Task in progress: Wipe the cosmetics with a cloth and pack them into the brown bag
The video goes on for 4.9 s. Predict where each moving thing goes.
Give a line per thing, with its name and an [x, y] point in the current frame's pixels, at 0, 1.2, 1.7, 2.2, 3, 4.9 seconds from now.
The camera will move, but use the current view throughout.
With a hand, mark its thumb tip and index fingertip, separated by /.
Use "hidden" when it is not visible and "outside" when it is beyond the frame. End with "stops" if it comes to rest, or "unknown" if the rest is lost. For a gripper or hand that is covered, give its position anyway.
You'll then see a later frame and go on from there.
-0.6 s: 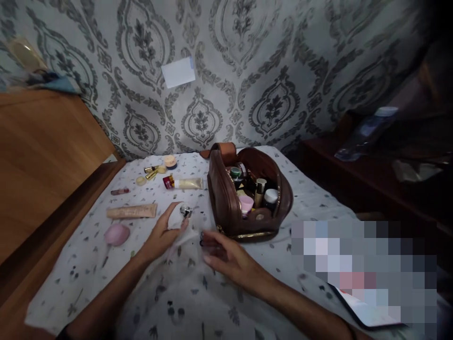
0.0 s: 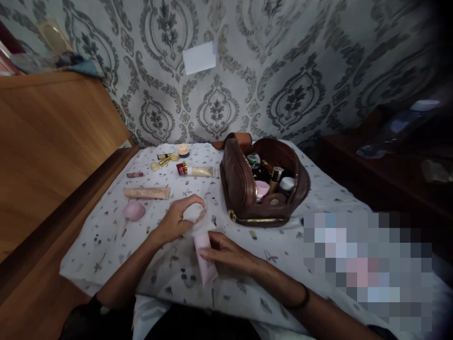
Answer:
white wiping cloth: [193, 213] [193, 207] [213, 229] [212, 234] [209, 243] [257, 177]
pink tube with silver cap: [205, 255] [204, 236] [206, 208] [196, 215] [226, 202] hidden
left hand: [202, 213]/[204, 210] [192, 194]/[188, 195] [216, 211]/[213, 216] unknown
right hand: [200, 251]/[199, 253] [203, 238]/[198, 225] [208, 231]/[209, 224] [194, 247]/[194, 234] [217, 235]/[227, 246] unknown

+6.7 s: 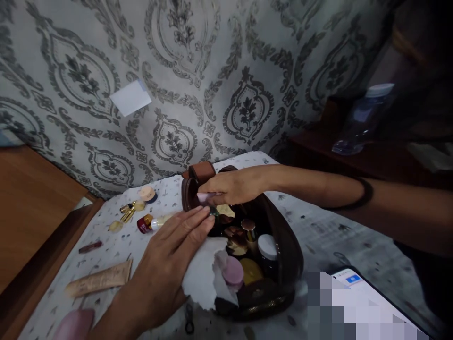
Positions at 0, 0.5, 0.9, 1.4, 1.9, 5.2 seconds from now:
white wiping cloth: [207, 274] [160, 297] [120, 253] [138, 279] [135, 280] hidden
pale yellow tube with white cap: [163, 221] [163, 221] [163, 221] [163, 221] [163, 221] [150, 274]
left hand: [194, 256]/[215, 219] [149, 313]/[169, 265] [115, 260]/[128, 246] [133, 285]/[139, 265] [134, 287]/[139, 271] unknown

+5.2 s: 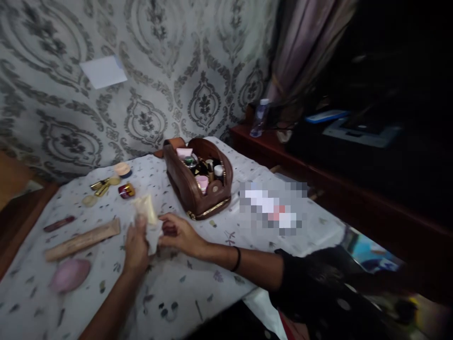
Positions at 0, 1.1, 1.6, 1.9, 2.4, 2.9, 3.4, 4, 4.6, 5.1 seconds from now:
white wiping cloth: hidden [127, 231] [158, 238] [131, 246] [126, 246] [139, 245] [123, 252] [141, 248] [128, 270] [149, 255]
pale yellow tube with white cap: [147, 212] [147, 244] [140, 243] [145, 244] [144, 246] [145, 252] [140, 256] [150, 250] [142, 260] [141, 262]
right hand: [152, 247]/[156, 227] [159, 248]/[154, 232] [166, 246]/[164, 238] [163, 246]/[161, 239] [161, 249]/[154, 225] [162, 253]/[149, 224] [160, 254]/[153, 242] [163, 250]/[158, 240] [163, 258]/[158, 249] [159, 259]/[156, 250]

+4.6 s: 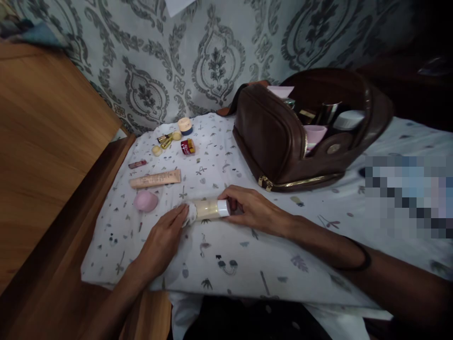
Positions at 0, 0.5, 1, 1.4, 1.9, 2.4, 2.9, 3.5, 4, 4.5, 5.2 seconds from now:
white wiping cloth: [190, 214] [215, 208] [190, 210] [189, 208] [223, 210] [187, 221] [223, 217] [185, 215] [182, 208] [199, 208] [226, 221]
pale yellow tube with white cap: [208, 210] [208, 211] [207, 213] [211, 207] [208, 210] [205, 214] [205, 215] [205, 216] [207, 210] [210, 210] [239, 177]
left hand: [177, 224]/[191, 207] [193, 221]/[209, 201] [187, 214]/[196, 202] [178, 210]/[193, 204] [203, 219]/[218, 201] [172, 228]/[186, 214] [199, 228]/[215, 205] [179, 222]/[186, 206] [175, 211]/[187, 202] [189, 214]/[201, 202] [236, 205]/[227, 184]
right hand: [226, 217]/[221, 207] [222, 216]/[219, 207] [223, 216]/[213, 188] [223, 214]/[214, 202] [224, 217]/[212, 192] [223, 223]/[215, 209] [220, 226]/[219, 214] [219, 224]/[212, 210] [220, 216]/[213, 206] [220, 216]/[211, 206] [248, 217]/[243, 195]

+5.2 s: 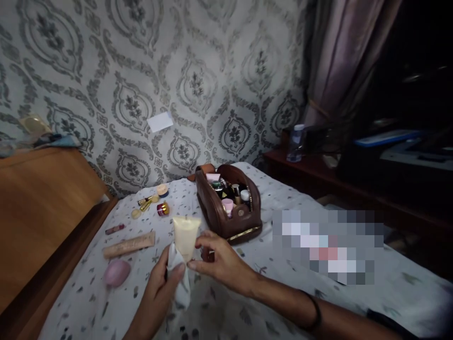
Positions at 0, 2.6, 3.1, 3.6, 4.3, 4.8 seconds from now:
white wiping cloth: [179, 276] [220, 181] [194, 187] [172, 226] hidden hidden
left hand: [183, 260]/[183, 243] [220, 183]/[223, 176] [198, 183]/[198, 179] [174, 230]/[178, 227] [162, 203]/[165, 199] [170, 189]/[167, 185]
right hand: [183, 267]/[188, 251] [212, 179]/[212, 184] [209, 175]/[215, 178] [210, 159]/[214, 164] [172, 245]/[174, 257] [174, 240]/[178, 255]

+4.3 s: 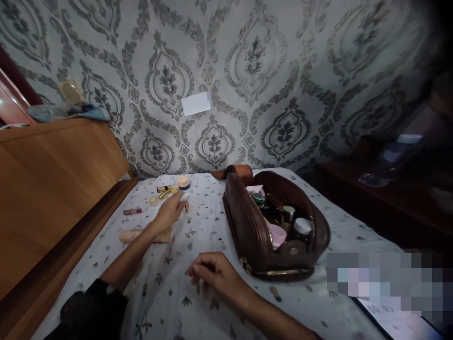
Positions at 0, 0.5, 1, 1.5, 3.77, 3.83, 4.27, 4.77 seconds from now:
white wiping cloth: hidden hidden [205, 215] [188, 250] [187, 272] [181, 256] [182, 273] [214, 206]
peach jar with blue lid: [183, 182] [186, 185] [209, 220] [200, 257] [215, 249] [212, 247] [196, 277] [312, 199]
left hand: [183, 201]/[187, 196] [192, 183]/[189, 177] [207, 220]/[207, 202] [192, 231]/[189, 238] [194, 242]/[196, 260] [190, 241]/[196, 246] [198, 245]/[206, 247] [235, 206]/[235, 201]
right hand: [191, 264]/[192, 277] [194, 254]/[194, 269] [215, 234]/[203, 235] [203, 258]/[199, 246] [199, 261]/[209, 241] [199, 260]/[209, 241] [191, 302]/[189, 261] [316, 229]/[319, 185]

